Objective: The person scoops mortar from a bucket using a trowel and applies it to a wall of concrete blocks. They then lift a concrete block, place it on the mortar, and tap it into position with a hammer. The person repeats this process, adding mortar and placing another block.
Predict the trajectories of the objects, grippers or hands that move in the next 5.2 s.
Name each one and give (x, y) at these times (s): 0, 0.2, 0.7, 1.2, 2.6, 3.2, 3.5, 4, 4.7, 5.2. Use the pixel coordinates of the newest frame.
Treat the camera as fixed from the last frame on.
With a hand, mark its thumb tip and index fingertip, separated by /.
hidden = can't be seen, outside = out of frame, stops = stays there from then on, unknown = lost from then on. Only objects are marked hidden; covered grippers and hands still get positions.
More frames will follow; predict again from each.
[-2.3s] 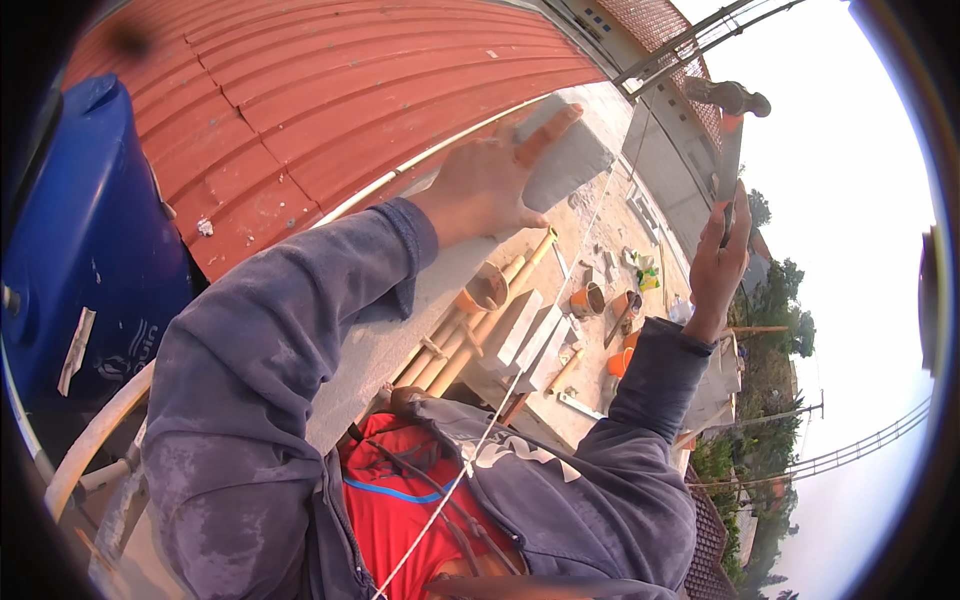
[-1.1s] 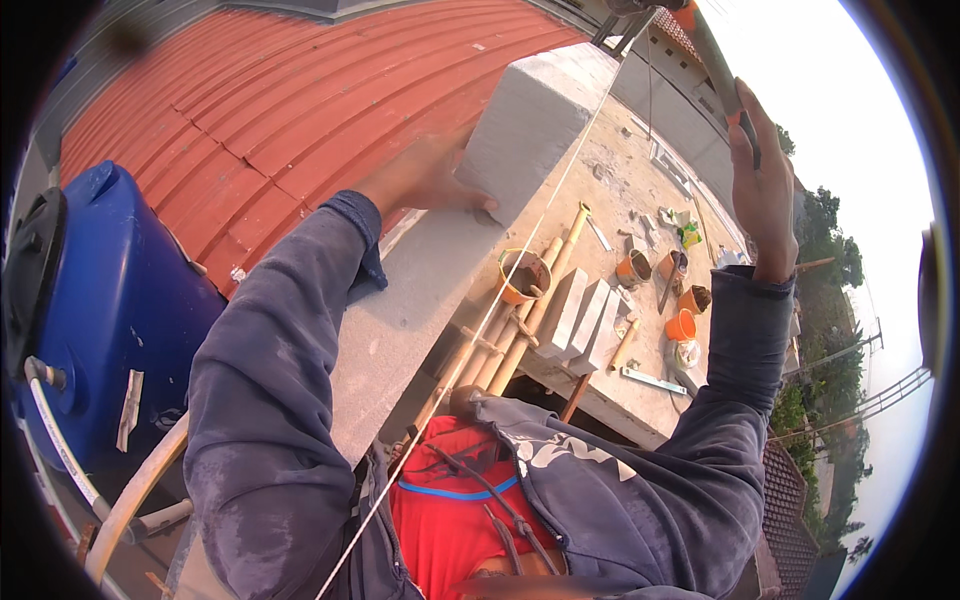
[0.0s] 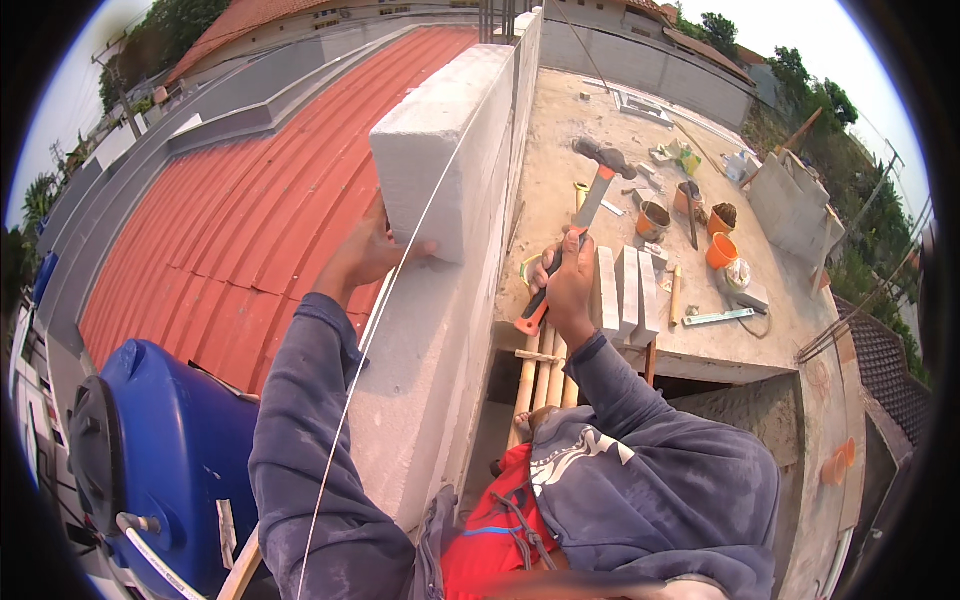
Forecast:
hammer with orange and grey handle: (585, 214) (537, 234) (538, 225) (565, 239) (526, 8) (522, 7) (522, 36) (527, 39) (549, 15) (575, 50)
left hand: (435, 251)/(401, 185) (460, 227)/(387, 152) (466, 218)/(387, 157) (478, 220)/(381, 153) (474, 218)/(375, 152) (473, 220)/(375, 151) (474, 219)/(376, 151) (476, 221)/(381, 148) (479, 221)/(378, 150) (473, 221)/(368, 156)
right hand: (573, 235)/(560, 235) (530, 252)/(519, 255) (520, 253)/(514, 256) (561, 243)/(558, 247) (534, 36)/(541, 30) (536, 28)/(546, 27) (538, 50)/(545, 46) (537, 48)/(546, 43) (557, 33)/(562, 21) (587, 79)/(586, 59)

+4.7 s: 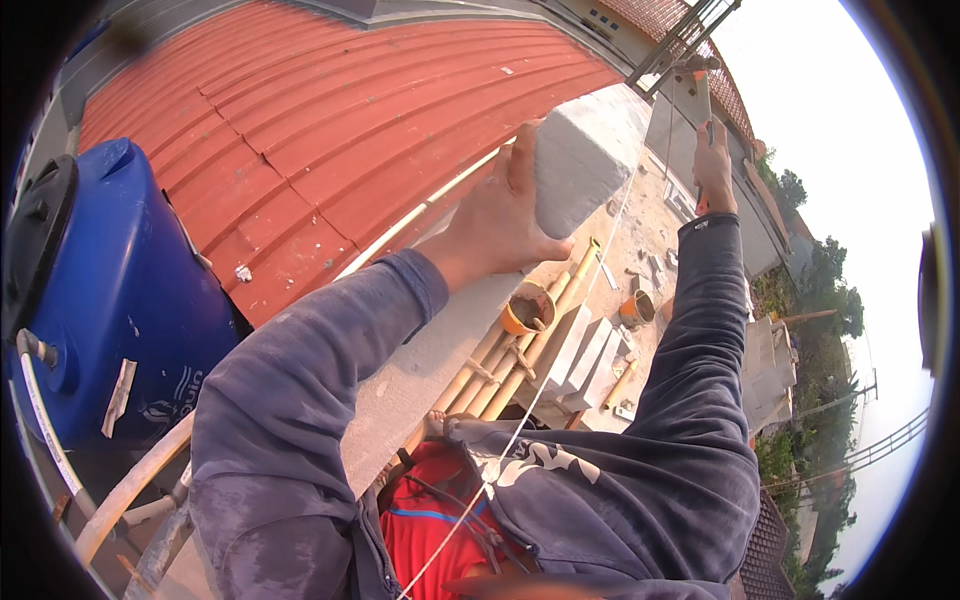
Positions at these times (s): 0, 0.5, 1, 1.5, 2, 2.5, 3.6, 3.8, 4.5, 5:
hammer with orange and grey handle: (703, 108) (713, 156) (774, 168) (782, 146) (602, 136) (812, 129) (701, 129) (676, 130) (555, 296) (486, 349)
left hand: (562, 243)/(524, 118) (557, 239)/(506, 115) (575, 251)/(526, 120) (545, 247)/(521, 151) (522, 247)/(515, 173) (522, 251)/(516, 159) (539, 256)/(512, 150) (529, 259)/(499, 153) (454, 316)/(412, 292) (507, 286)/(459, 257)
right hand: (700, 127)/(708, 119) (706, 186)/(714, 167) (746, 218)/(756, 185) (781, 217)/(799, 169) (719, 186)/(665, 153) (785, 179)/(808, 142) (695, 135)/(711, 121) (675, 139)/(681, 120) (544, 292)/(546, 296) (479, 359)/(482, 367)

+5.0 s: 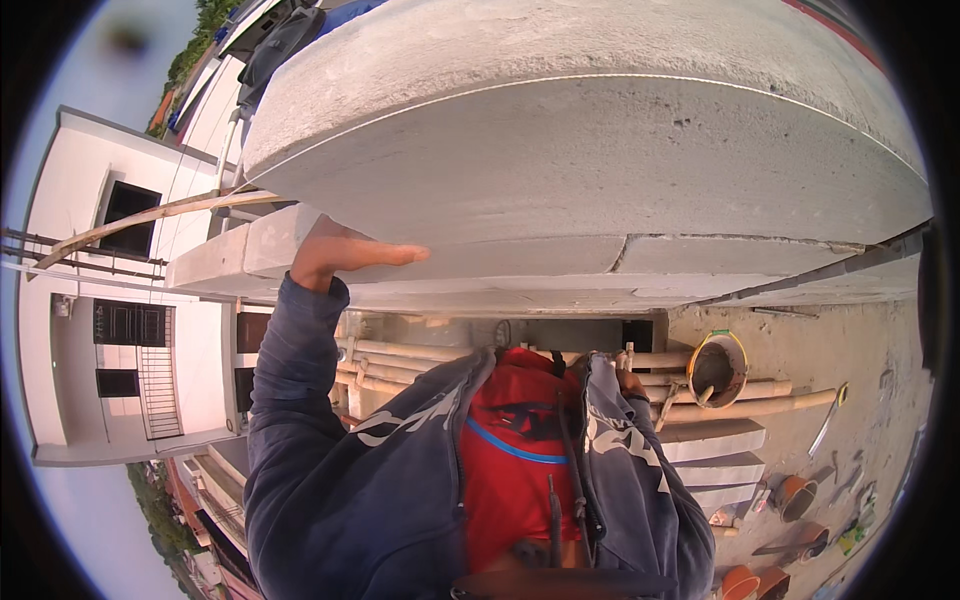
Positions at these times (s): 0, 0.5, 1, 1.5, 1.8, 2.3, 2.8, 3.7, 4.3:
hammer with orange and grey handle: (627, 360) (627, 356) (567, 358) (502, 336) (520, 318) (565, 397) (710, 190) hidden hidden
left hand: (418, 257)/(409, 201) (420, 255)/(407, 197) (350, 271)/(350, 220) (356, 271)/(356, 226) (357, 277)/(353, 225) (351, 312)/(355, 257) (338, 322)/(349, 274) (422, 194)/(353, 74) (431, 187)/(353, 70)
right hand: (612, 361)/(607, 369) (617, 359)/(611, 370) (547, 362)/(545, 355) (474, 339)/(485, 325) (488, 324)/(503, 314) (533, 405)/(538, 385) (490, 407)/(716, 427) unknown

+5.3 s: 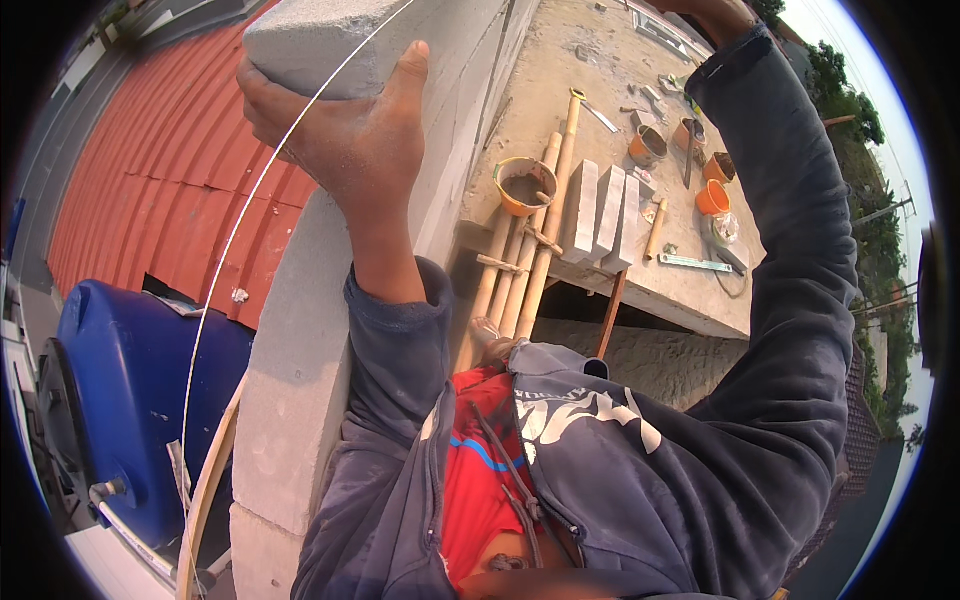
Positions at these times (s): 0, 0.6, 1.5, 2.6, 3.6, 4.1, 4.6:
hammer with orange and grey handle: hidden (586, 92) (512, 266) (522, 274) hidden hidden hidden
left hand: (417, 55)/(280, 48) (371, 68)/(277, 41) (349, 99)/(244, 100) (406, 247)/(317, 201) (457, 318)/(400, 248) (477, 322)/(418, 244) (468, 323)/(410, 252)
right hand: outside (584, 2)/(574, 22) (501, 261)/(503, 259) (513, 262)/(510, 281) (505, 342)/(494, 336) (517, 344)/(509, 340) (488, 348)/(483, 344)

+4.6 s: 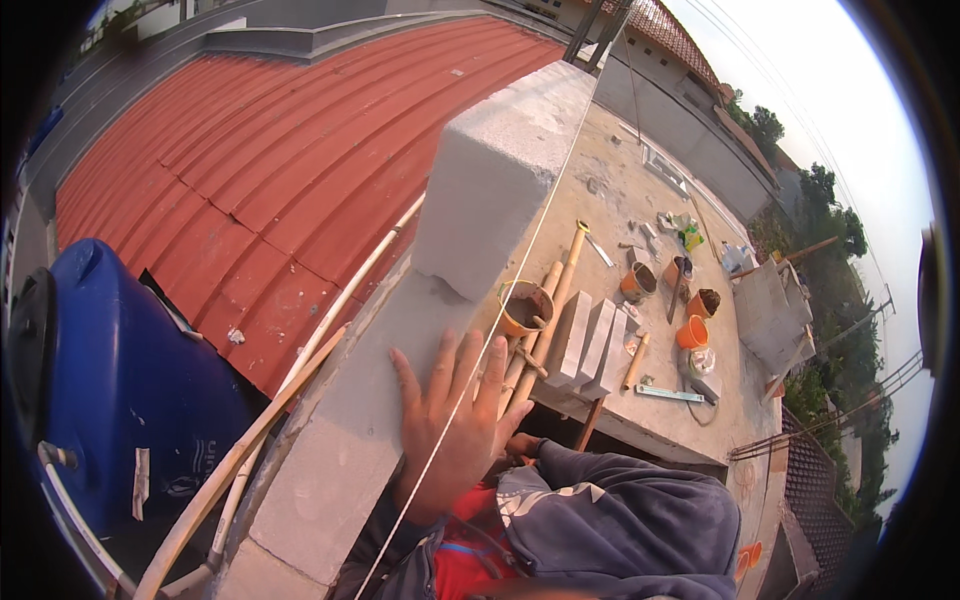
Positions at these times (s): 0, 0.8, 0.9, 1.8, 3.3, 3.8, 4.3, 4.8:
hammer with orange and grey handle: hidden (506, 429) (510, 422) (519, 395) (534, 92) hidden hidden hidden
left hand: (525, 408)/(496, 344) (503, 400)/(482, 342) (499, 401)/(471, 345) (471, 410)/(458, 409) (432, 451)/(426, 456) (439, 492)/(430, 499) (448, 498)/(435, 500) (443, 462)/(438, 470)
right hand: (478, 449)/(472, 446) (503, 437)/(501, 443) (503, 421)/(506, 436) (512, 400)/(510, 404) (555, 76)/(556, 78) (592, 209)/(585, 212) (517, 335)/(514, 340) (524, 340)/(524, 343)

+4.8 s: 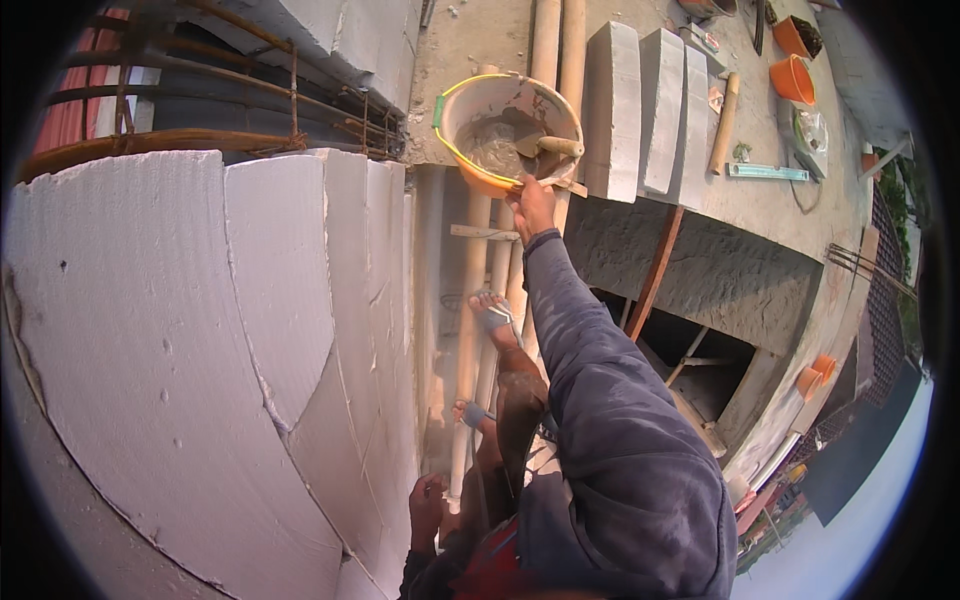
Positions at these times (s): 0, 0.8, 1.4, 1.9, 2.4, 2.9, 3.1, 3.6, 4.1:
orange mortar bucket with yellow handle: (507, 135) (472, 553) outside outside outside outside outside outside outside
trowel with wooden handle: (549, 145) (549, 145) (520, 342) (518, 409) (499, 426) (532, 441) (517, 452) (495, 463) (499, 448)
left hand: (437, 480)/(439, 477) (427, 526)/(432, 504) outside/(422, 595) outside outside outside outside outside/(411, 598) outside/(431, 598)
right hand: (525, 173)/(528, 173) (575, 487)/(596, 480) (514, 564)/(505, 561) (530, 567)/(515, 559) (514, 560)/(501, 551) (534, 586)/(523, 577) (514, 588)/(502, 579) (501, 592)/(490, 584) (502, 582)/(496, 568)

